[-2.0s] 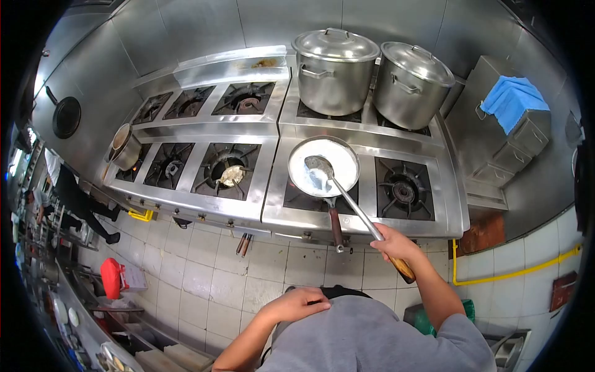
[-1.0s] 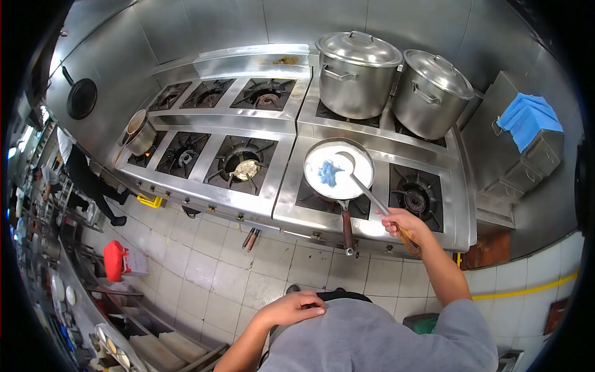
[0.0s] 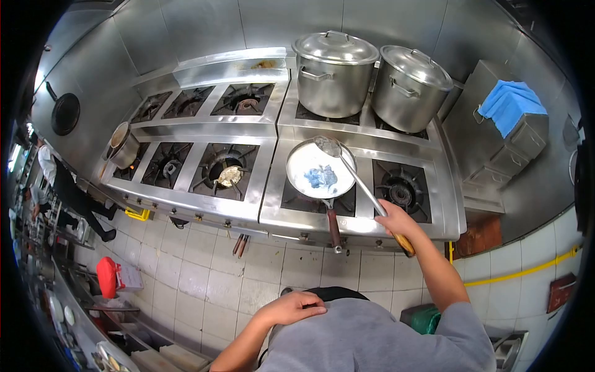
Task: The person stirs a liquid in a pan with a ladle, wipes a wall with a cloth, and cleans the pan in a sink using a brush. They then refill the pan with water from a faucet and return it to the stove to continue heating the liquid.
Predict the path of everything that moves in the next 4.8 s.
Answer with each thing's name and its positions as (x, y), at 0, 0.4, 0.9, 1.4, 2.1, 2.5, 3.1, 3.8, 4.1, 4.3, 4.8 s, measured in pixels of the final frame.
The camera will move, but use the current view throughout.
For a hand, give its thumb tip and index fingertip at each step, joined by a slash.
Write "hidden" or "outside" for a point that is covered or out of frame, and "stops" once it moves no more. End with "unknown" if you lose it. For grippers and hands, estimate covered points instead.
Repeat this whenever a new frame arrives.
long steel ladle with wooden grip: (365, 190) (359, 189) (362, 197) (364, 212) (360, 213) (367, 185) (363, 201) (361, 201) (363, 186) (357, 188) (360, 207)
left hand: (323, 307)/(321, 308) (321, 308)/(315, 309) (256, 288)/(257, 297) (255, 325)/(258, 329) (254, 313)/(255, 317) (255, 316)/(256, 319) (257, 320)/(259, 324) (260, 312)/(261, 317) (257, 313)/(258, 317) (256, 315)/(257, 319) (257, 318)/(259, 322)
right hand: (378, 218)/(375, 206) (367, 206)/(367, 203) (377, 223)/(372, 216) (384, 242)/(380, 226) (378, 237)/(375, 224) (382, 209)/(379, 191) (371, 215)/(371, 215) (373, 230)/(367, 216) (372, 208)/(371, 191) (366, 206)/(364, 198) (372, 221)/(363, 216)

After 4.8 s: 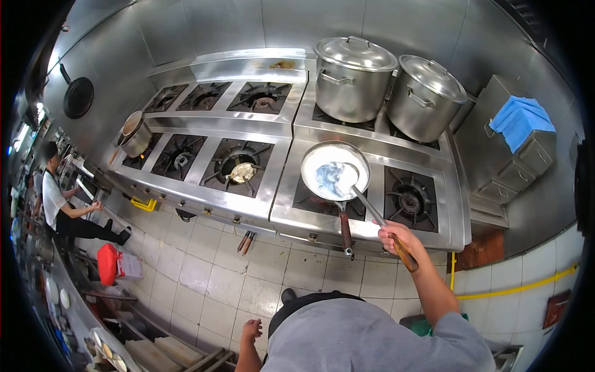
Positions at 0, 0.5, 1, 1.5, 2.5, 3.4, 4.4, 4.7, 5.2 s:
long steel ladle with wooden grip: (373, 211) (374, 212) (367, 202) (371, 211) (364, 200) (366, 202) (377, 214) (386, 216) (376, 195)
right hand: (384, 225)/(375, 220) (380, 237)/(375, 225) (376, 231)/(375, 213) (377, 226)/(376, 225) (370, 223)/(367, 212) (372, 219)/(368, 213) (382, 231)/(376, 224) (393, 243)/(387, 228) (379, 215)/(378, 201)

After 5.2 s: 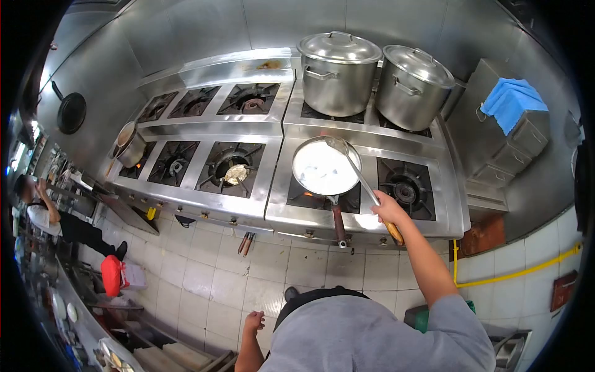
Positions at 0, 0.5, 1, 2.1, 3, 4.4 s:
long steel ladle with wooden grip: (367, 186) (359, 195) (376, 201) (364, 207) (354, 189) (372, 184)
right hand: (372, 206)/(370, 192) (366, 209)/(363, 205) (383, 222)/(378, 214) (372, 231)/(371, 206) (360, 204)/(358, 199) (380, 207)/(379, 187)

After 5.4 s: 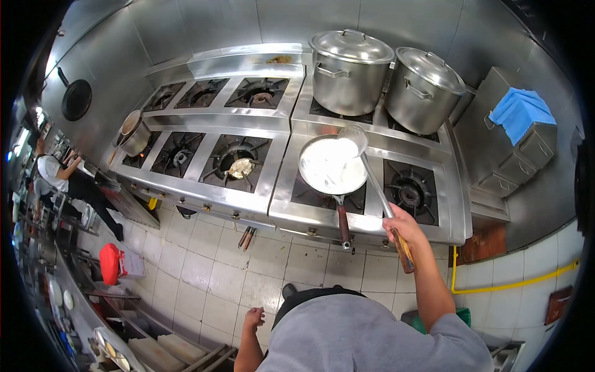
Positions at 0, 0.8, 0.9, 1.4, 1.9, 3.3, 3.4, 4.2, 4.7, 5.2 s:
long steel ladle with wooden grip: (381, 196) (359, 196) (361, 198) (381, 209) (362, 215) (373, 192) (366, 183) (362, 204) (383, 202) (361, 194)
right hand: (385, 221)/(381, 203) (363, 210)/(360, 203) (366, 210)/(363, 206) (387, 235)/(383, 218) (376, 242)/(375, 217) (379, 214)/(380, 190) (377, 207)/(374, 183) (383, 229)/(378, 206) (393, 228)/(393, 210) (371, 212)/(369, 196)

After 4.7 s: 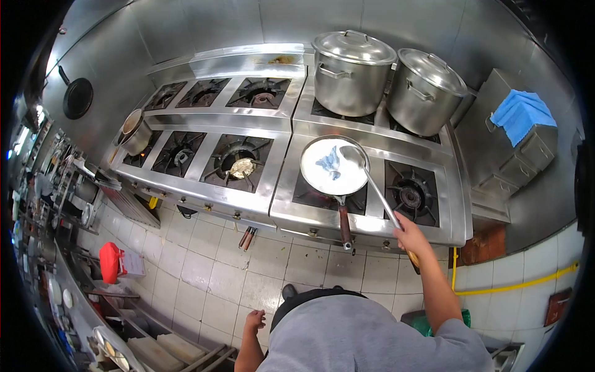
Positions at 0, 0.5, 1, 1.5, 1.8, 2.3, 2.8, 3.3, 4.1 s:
long steel ladle with wooden grip: (385, 203) (362, 195) (366, 200) (360, 203) (356, 203) (358, 204) (385, 200) (373, 212) (375, 190)
right hand: (394, 229)/(395, 211) (372, 212)/(371, 196) (375, 223)/(374, 200) (375, 229)/(373, 211) (368, 222)/(368, 206) (369, 216)/(363, 212) (391, 226)/(389, 206) (390, 244)/(389, 219) (380, 214)/(384, 191)

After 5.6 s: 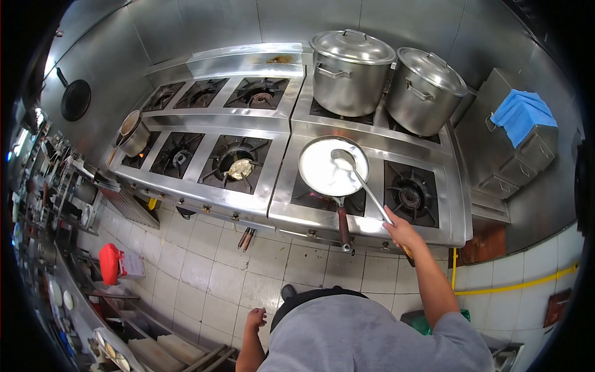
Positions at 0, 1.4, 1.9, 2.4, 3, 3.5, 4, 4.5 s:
long steel ladle with wooden grip: (376, 201) (366, 214) (375, 218) (379, 216) (384, 204) (370, 196) (376, 201) (382, 195)
left hand: (264, 306)/(265, 310) (331, 231)/(342, 235) (340, 227)/(337, 228) (322, 224)/(324, 229) (265, 300)/(264, 301) (262, 311)/(261, 312) (265, 310)/(265, 310) (265, 307)/(265, 307)
right hand: (385, 224)/(386, 206) (369, 247)/(375, 228) (379, 252)/(385, 232) (380, 249)/(387, 229) (389, 230)/(394, 207) (375, 218)/(374, 208) (385, 227)/(379, 216) (386, 219)/(387, 202)

